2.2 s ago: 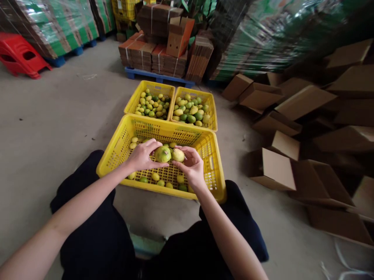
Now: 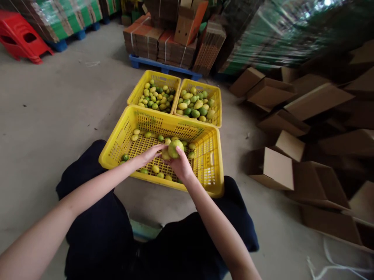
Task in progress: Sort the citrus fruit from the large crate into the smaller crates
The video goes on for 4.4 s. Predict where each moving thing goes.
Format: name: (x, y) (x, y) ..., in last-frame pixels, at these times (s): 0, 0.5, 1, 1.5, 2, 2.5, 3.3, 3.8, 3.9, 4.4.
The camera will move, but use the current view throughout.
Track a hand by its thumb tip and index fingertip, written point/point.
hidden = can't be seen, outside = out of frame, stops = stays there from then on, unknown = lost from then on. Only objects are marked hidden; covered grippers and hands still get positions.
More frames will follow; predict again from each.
yellow-green round citrus: (175, 149) (185, 145) (180, 146) (177, 145) (177, 152) (177, 150) (176, 151) (187, 145) (182, 147) (181, 144)
elongated pale yellow lemon: (166, 155) (164, 142) (166, 145) (163, 141) (158, 144) (160, 145) (159, 146) (166, 143) (167, 143) (167, 139)
left hand: (168, 145)/(170, 147) (170, 148)/(164, 138) (172, 152)/(167, 141) (162, 136)/(163, 134) (160, 137)/(164, 141) (163, 138)/(167, 138) (157, 137)/(166, 144) (170, 150)/(167, 136) (170, 152)/(168, 138) (163, 142)/(164, 134)
right hand: (175, 147)/(169, 146) (176, 148)/(183, 139) (172, 152)/(184, 143) (177, 149)/(181, 145) (176, 148)/(176, 148) (181, 143)/(176, 146) (181, 141)/(170, 149) (179, 152)/(189, 139) (176, 154)/(186, 140) (184, 146)/(186, 140)

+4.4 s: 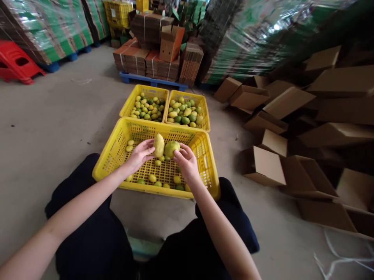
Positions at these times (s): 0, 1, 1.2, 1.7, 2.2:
yellow-green round citrus: (172, 149) (171, 149) (167, 150) (171, 152) (174, 160)
elongated pale yellow lemon: (158, 145) (159, 147) (156, 145) (158, 147) (146, 147)
left hand: (155, 148)/(156, 141) (154, 148)/(156, 147) (158, 150)/(161, 145) (159, 151)/(160, 145) (145, 139)/(154, 138)
right hand: (175, 150)/(176, 145) (174, 152)/(174, 150) (173, 153)/(172, 148) (168, 154)/(169, 149) (177, 152)/(169, 148)

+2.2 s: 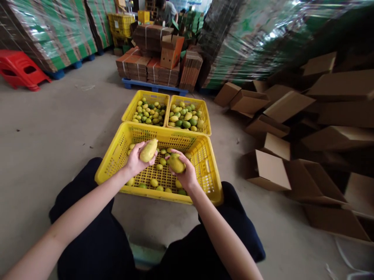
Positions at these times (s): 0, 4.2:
yellow-green round citrus: (176, 164) (160, 225)
left hand: (147, 143)/(156, 142) (153, 183)/(154, 186)
right hand: (179, 156)/(171, 152) (160, 214)/(156, 217)

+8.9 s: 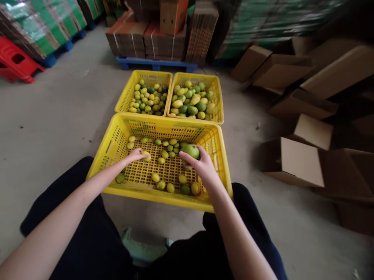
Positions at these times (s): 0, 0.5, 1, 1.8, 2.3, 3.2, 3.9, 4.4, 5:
large green citrus: (190, 152) (171, 170) (170, 168) (169, 172) (170, 171) (169, 169) (168, 167) (167, 166) (160, 167)
plump yellow lemon: (145, 156) (149, 160) (148, 167) (150, 166) (150, 165) (146, 164) (147, 167) (147, 166) (144, 164)
left hand: (149, 157)/(143, 156) (147, 161)/(150, 155) (146, 172)/(152, 157) (152, 180)/(150, 157) (146, 170)/(151, 156) (152, 176)/(148, 153) (154, 180)/(150, 157) (153, 178)/(149, 155) (147, 163)/(149, 155)
right hand: (178, 152)/(185, 150) (167, 169)/(170, 163) (173, 167)/(170, 161) (158, 181)/(175, 163) (170, 172)/(173, 164) (163, 180)/(176, 161) (167, 176)/(171, 162) (161, 176)/(174, 158) (163, 176)/(166, 160)

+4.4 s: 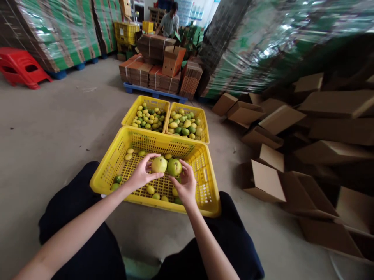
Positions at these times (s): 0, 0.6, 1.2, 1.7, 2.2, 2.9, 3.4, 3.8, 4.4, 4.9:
large green citrus: (174, 167) (169, 167) (170, 174) (169, 172) (171, 177) (178, 178) (179, 183) (178, 184) (177, 184) (173, 172)
plump yellow lemon: (159, 165) (153, 165) (153, 168) (150, 167) (146, 172) (147, 171) (147, 175) (148, 179) (148, 176) (149, 168)
left hand: (164, 174)/(160, 157) (157, 164)/(157, 159) (160, 166)/(156, 163) (147, 158)/(157, 158) (148, 158)/(152, 163) (145, 157)/(151, 156) (148, 161)/(150, 163) (150, 161)/(151, 168) (151, 161)/(152, 166) (147, 161)/(154, 157)
right hand: (169, 175)/(179, 161) (172, 173)/(172, 163) (166, 174)/(172, 170) (173, 172)/(171, 169) (176, 169)/(165, 171) (183, 170)/(180, 168) (182, 170)/(181, 174) (181, 170)/(180, 177) (180, 170)/(179, 176) (179, 169)/(173, 166)

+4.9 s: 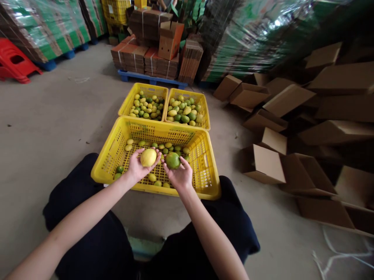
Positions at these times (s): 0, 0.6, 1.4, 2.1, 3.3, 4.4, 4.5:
large green citrus: (172, 160) (173, 160) (173, 155) (177, 156) (169, 160) (165, 159) (164, 160)
plump yellow lemon: (148, 157) (150, 156) (157, 155) (160, 154) (154, 153) stops
left hand: (146, 150)/(152, 146) (146, 151)/(154, 147) (159, 162)/(160, 146) (160, 165)/(159, 145) (158, 156)/(158, 147) stops
right hand: (178, 156)/(173, 154) (178, 154)/(170, 155) (168, 164)/(177, 148) (171, 165)/(181, 149) (171, 165)/(174, 157) (169, 162)/(169, 156) (169, 163)/(169, 156)

